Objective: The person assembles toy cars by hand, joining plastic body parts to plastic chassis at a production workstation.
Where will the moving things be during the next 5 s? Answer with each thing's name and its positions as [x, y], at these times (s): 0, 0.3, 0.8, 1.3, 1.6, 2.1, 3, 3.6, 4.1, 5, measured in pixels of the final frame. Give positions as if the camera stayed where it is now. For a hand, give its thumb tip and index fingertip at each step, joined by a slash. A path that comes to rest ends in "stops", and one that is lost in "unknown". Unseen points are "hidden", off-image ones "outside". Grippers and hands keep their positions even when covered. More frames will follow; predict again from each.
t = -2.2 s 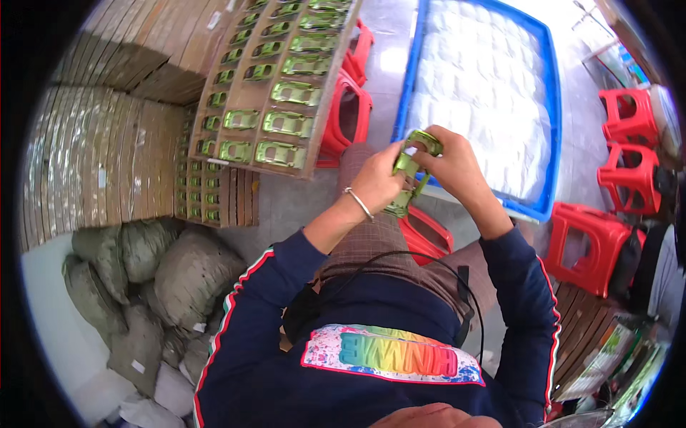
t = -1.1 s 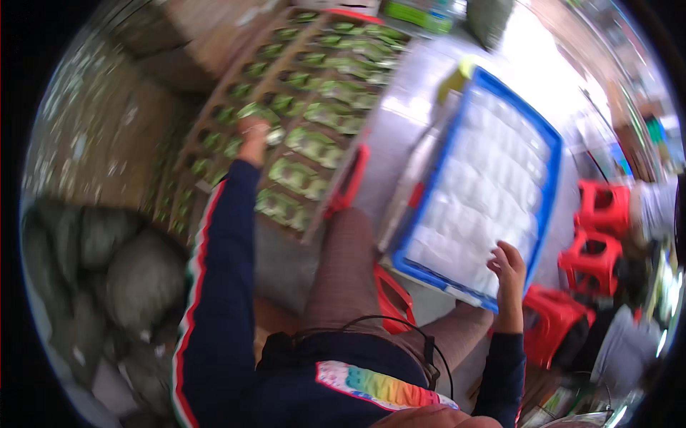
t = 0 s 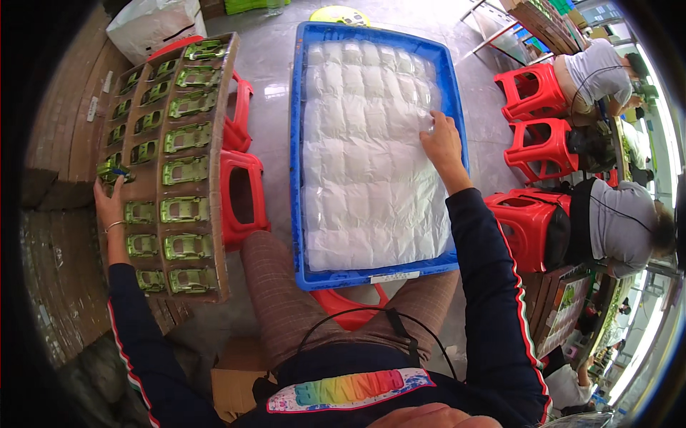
green toy car body: [114, 171] [159, 193] [306, 234] [346, 270] [343, 274] [342, 284] [344, 290] [347, 301] [353, 315] [349, 305]
clear plastic windshield: [427, 121] [439, 121] [368, 203] [365, 248] [349, 252] [342, 260] [345, 265] [349, 275] [351, 286] hidden
left hand: [120, 179]/[105, 170] [139, 209]/[153, 180] [276, 209]/[312, 201] [329, 243]/[359, 236] [316, 246]/[355, 236] [319, 247]/[354, 243] [323, 246]/[358, 245] [333, 259]/[359, 265] [350, 316]/[364, 270] [332, 286]/[335, 261]
right hand: [421, 133]/[434, 115] [437, 128]/[447, 111] [422, 230]/[393, 192] [383, 245]/[375, 234] [368, 247]/[363, 239] [362, 255]/[360, 248] [361, 255]/[364, 252] [356, 271]/[362, 266] [367, 281]/[371, 277] [354, 275]/[356, 271]

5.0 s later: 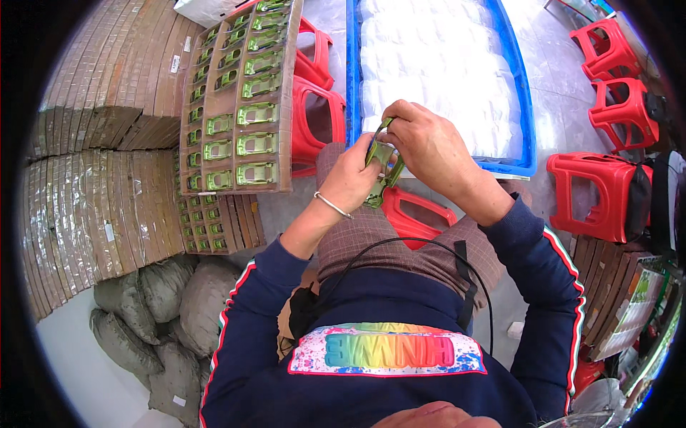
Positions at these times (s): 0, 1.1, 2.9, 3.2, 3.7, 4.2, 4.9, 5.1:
green toy car body: [383, 163] [376, 155] [197, 116] [221, 103] stops
green toy car body: [226, 79] [226, 79] [226, 79] [226, 79] [229, 84] [225, 76] [232, 87] [281, 80]
clear plastic windshield: hidden hidden hidden hidden hidden [500, 43] [501, 28] [478, 37]
left hand: [378, 161]/[384, 140] [377, 150]/[383, 139] [222, 108]/[223, 110] [216, 101]/[212, 108] [216, 101]/[225, 79] [217, 91]/[220, 73] [228, 109]/[241, 79] [266, 96]/[292, 64]
right hand: [393, 138]/[396, 136] [388, 133]/[400, 115] [449, 114]/[449, 109] [471, 95]/[471, 92] [501, 53]/[505, 49] [504, 49]/[508, 43] [509, 24]/[504, 24] [483, 37]/[481, 30]

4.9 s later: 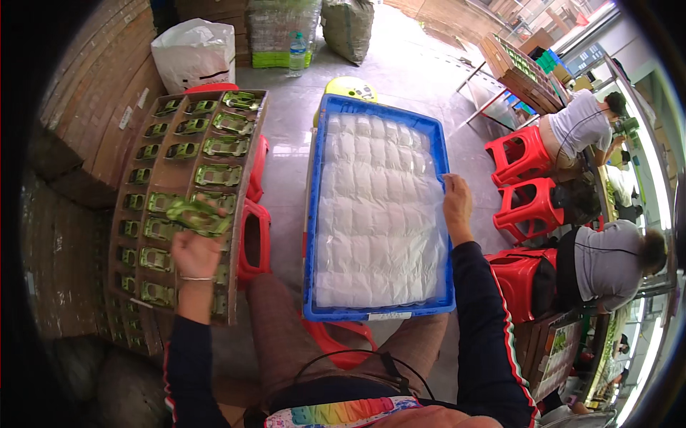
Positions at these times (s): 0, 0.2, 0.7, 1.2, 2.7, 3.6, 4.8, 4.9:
green toy car body: [198, 216] [261, 234] [336, 289] [344, 311] [352, 321] [349, 314] [351, 316] [352, 321]
clear plastic windshield: [441, 182] [422, 196] [362, 274] [353, 296] [361, 305] [360, 304] [358, 308] [362, 309]
left hand: [185, 232]/[200, 199] [238, 245]/[263, 209] [317, 270]/[349, 270] [328, 282]/[358, 289] [359, 322]/[366, 301] [348, 319]/[360, 286] [346, 287]/[362, 285] [349, 289]/[364, 291]
right hand: [449, 179]/[444, 177] [427, 198]/[425, 188] [384, 278]/[377, 265] [363, 290]/[359, 284] [365, 299]/[370, 294] [368, 298]/[367, 292] [371, 300]/[375, 297] [366, 305]/[369, 300]

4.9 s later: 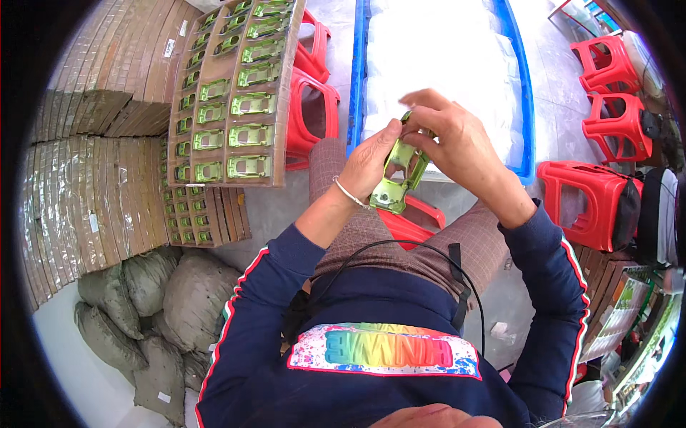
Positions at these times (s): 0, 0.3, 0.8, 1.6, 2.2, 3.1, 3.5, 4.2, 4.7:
green toy car body: [400, 166] [395, 170] [396, 167] [400, 166] [391, 145] [217, 65] stops
green toy car body: [226, 45] [226, 45] [226, 45] [226, 45] [226, 45] [226, 45] [226, 45] [209, 45] [260, 41]
left hand: [392, 119]/[417, 131] [398, 139]/[411, 130] [395, 152]/[395, 146] [394, 154]/[399, 137] [386, 148]/[388, 131] [220, 65]/[216, 74] [215, 59]/[221, 42] [200, 55]/[195, 55] [246, 64]/[264, 51]
right hand: [414, 139]/[417, 133] [411, 138]/[416, 134] [409, 144]/[411, 136] [411, 144]/[415, 128] [401, 125]/[411, 113] [459, 105]/[457, 102] [458, 97]/[455, 96] [489, 34]/[475, 10] [473, 22]/[463, 4]

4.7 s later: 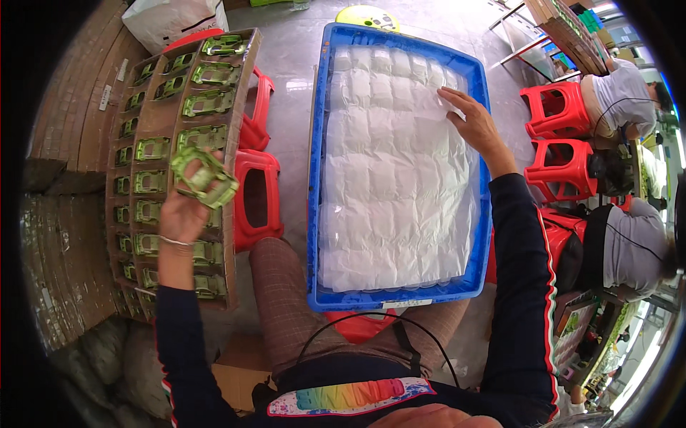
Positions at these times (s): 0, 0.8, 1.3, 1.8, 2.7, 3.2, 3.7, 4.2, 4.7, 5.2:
green toy car body: [204, 177] [354, 283] [374, 339] [369, 345] [376, 333] [373, 331] [369, 324] [349, 308] [160, 177] [157, 115]
clear plastic windshield: [442, 98] [360, 245] [374, 300] [369, 313] [378, 306] hidden hidden hidden hidden hidden
left hand: [187, 183]/[207, 152] [323, 230]/[368, 227] [348, 273]/[386, 277] [346, 286]/[379, 285] [366, 309]/[372, 282] [354, 305]/[362, 286] [356, 301]/[357, 280] [337, 275]/[339, 263] [176, 173]/[176, 164] [154, 110]/[154, 115]
right hand: [447, 116]/[441, 94] [388, 241]/[380, 230] [390, 295]/[391, 286] [382, 306]/[387, 302] [388, 300]/[392, 294] [382, 298]/[383, 278] [378, 286]/[380, 274] [372, 277]/[371, 257] [455, 139]/[446, 112] [455, 124]/[460, 111]

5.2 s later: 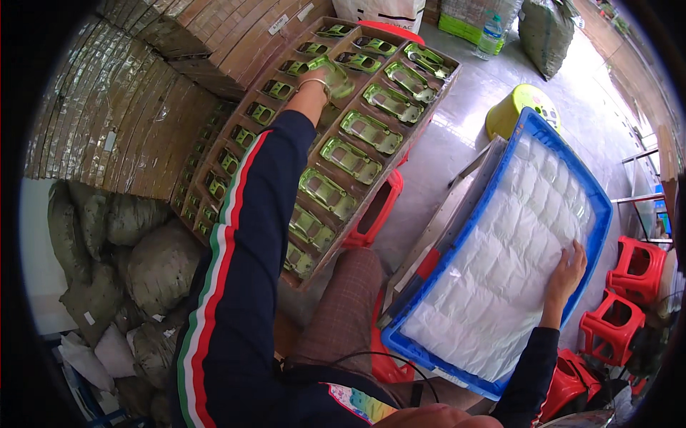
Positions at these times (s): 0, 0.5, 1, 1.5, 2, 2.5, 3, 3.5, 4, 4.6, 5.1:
green toy car body: [359, 61] [359, 61] [362, 56] [356, 52] [440, 298] [437, 369] [416, 379] [416, 384] [423, 391] [421, 397] [416, 384]
clear plastic windshield: hidden hidden [584, 245] [581, 254] [483, 317] [458, 373] [436, 364] [436, 365] [443, 365] [438, 379] hidden
left hand: [325, 69]/[321, 73] [336, 60]/[340, 47] [334, 59]/[353, 42] [317, 54]/[334, 49] [436, 240]/[464, 267] [453, 335]/[465, 339] [429, 334]/[449, 348] [428, 338]/[449, 349] [437, 341]/[455, 355] [442, 345]/[452, 360] [426, 360]/[436, 348]
right hand: [568, 251]/[577, 241] [573, 249]/[584, 246] [571, 253]/[580, 250] [586, 264]/[580, 260] [501, 337]/[507, 331] [466, 387]/[470, 367] [457, 370]/[461, 361] [452, 373]/[453, 364] [461, 370]/[462, 360] [459, 375]/[463, 375] [443, 364]/[452, 361]

